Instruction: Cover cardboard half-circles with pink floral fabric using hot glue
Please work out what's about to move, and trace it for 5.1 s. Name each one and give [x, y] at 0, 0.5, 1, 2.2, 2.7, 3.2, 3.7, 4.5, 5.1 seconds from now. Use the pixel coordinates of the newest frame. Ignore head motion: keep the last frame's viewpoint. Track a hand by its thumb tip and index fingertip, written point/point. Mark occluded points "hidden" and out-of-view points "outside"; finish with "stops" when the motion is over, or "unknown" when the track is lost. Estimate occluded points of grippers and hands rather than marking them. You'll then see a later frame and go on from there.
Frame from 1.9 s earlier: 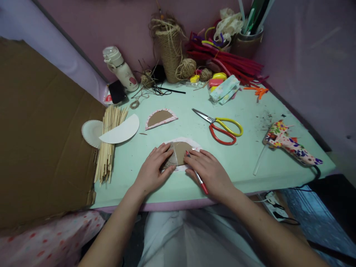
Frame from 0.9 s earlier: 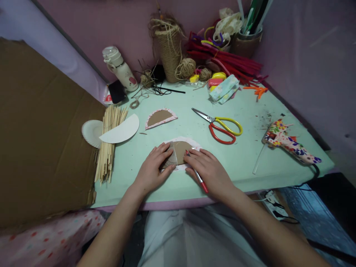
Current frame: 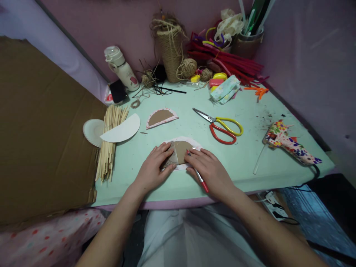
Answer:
red pen: [199, 175] [199, 175] [199, 175] [199, 175] [198, 175] [198, 174] [198, 175] [208, 167] [189, 145]
right hand: [188, 167]/[184, 159] [189, 167]/[184, 159] [189, 167]/[184, 159] [189, 166]/[184, 159] [190, 167]/[184, 159] [189, 167]/[184, 159] [190, 167]/[183, 159] [192, 156]/[185, 152] [180, 143]/[179, 145]

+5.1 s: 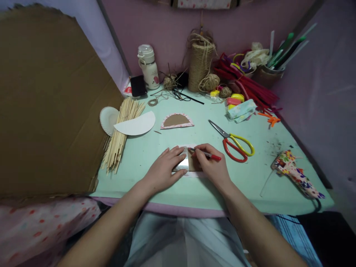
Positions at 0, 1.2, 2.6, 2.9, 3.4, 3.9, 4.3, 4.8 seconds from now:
red pen: [205, 154] [204, 154] [208, 185] [214, 189] [215, 190] [210, 159] [205, 156] [204, 156]
right hand: [197, 150]/[195, 152] [196, 150]/[194, 152] [199, 178]/[195, 181] [204, 182]/[199, 183] [206, 182]/[202, 180] [202, 152]/[198, 157] [198, 151]/[195, 154] [196, 152]/[193, 153]

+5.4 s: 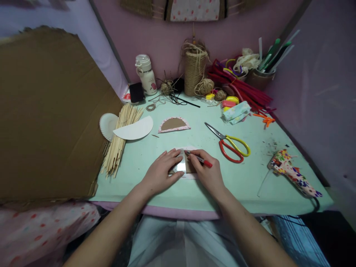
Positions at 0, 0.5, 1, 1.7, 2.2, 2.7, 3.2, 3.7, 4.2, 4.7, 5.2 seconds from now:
red pen: [199, 159] [199, 160] [199, 163] [203, 185] [204, 166] [201, 164] [203, 174] [206, 174] [202, 167] [213, 186] [227, 189]
right hand: [192, 155]/[188, 155] [192, 156]/[188, 155] [192, 159]/[188, 160] [195, 177]/[192, 181] [195, 160]/[191, 162] [192, 159]/[189, 159] [194, 168]/[193, 174] [196, 168]/[194, 172] [193, 162]/[189, 162] [202, 178]/[200, 185] [214, 179]/[208, 179]

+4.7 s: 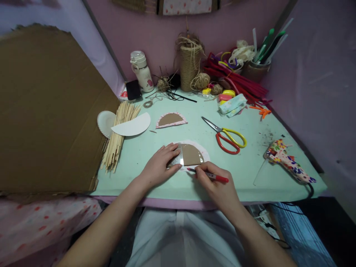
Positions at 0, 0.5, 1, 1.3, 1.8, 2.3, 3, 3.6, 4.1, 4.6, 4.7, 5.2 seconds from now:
red pen: [209, 175] [219, 178] [219, 177] [225, 173] [223, 162] [207, 103] [205, 109] [211, 108] stops
clear plastic protractor: [177, 156] [173, 156] [173, 157] [164, 150] [197, 156] [198, 105] [195, 110] stops
brown cardboard half-circle: [185, 155] [185, 155] [185, 155] [185, 155] [185, 155] [185, 155] [185, 155] [182, 158] [181, 136] [172, 132] [173, 132] [165, 124]
pale pink floral fabric half-circle: [185, 168] [185, 168] [185, 168] [185, 168] [185, 168] [185, 168] [185, 168] [184, 173] [178, 151] [174, 151] [176, 148] [170, 138]
left hand: [181, 165]/[182, 151] [180, 170]/[178, 148] [180, 169]/[178, 148] [174, 161]/[170, 144] [201, 189]/[193, 152] [173, 136]/[174, 133] [172, 151]/[176, 135] [174, 160]/[178, 132] [171, 132]/[183, 129] [166, 132]/[171, 125] [169, 132]/[172, 125] [157, 123]/[162, 117]
right hand: [198, 169]/[196, 176] [209, 169]/[205, 170] [211, 169]/[206, 169] [219, 168]/[214, 159] [204, 157]/[211, 153] [202, 102]/[203, 99] [206, 117]/[200, 108] [182, 147]/[184, 144] [194, 124]/[197, 126] unknown

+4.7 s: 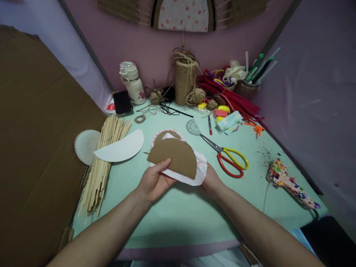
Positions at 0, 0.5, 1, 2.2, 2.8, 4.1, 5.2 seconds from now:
brown cardboard half-circle: [174, 157] [164, 149] [178, 179] [184, 181] [185, 184] [190, 182] [188, 161]
pale pink floral fabric half-circle: [179, 177] [170, 164] [178, 195] [187, 195] [187, 202] [188, 209] [205, 163]
colorful patterned hot glue gun: [291, 184] [291, 184] [291, 184] [291, 184] [291, 184] [291, 184] [311, 185]
left hand: [170, 160]/[171, 147] [155, 149]/[159, 139] [175, 208]/[181, 202] [174, 192]/[172, 195] [169, 184]/[169, 184] [151, 164]/[172, 169] [184, 164]/[187, 147]
right hand: [182, 161]/[178, 152] [184, 163]/[192, 141] [201, 191]/[186, 187] [201, 187]/[202, 189] [207, 182]/[205, 185] [215, 180]/[210, 162] [302, 183]/[294, 177]

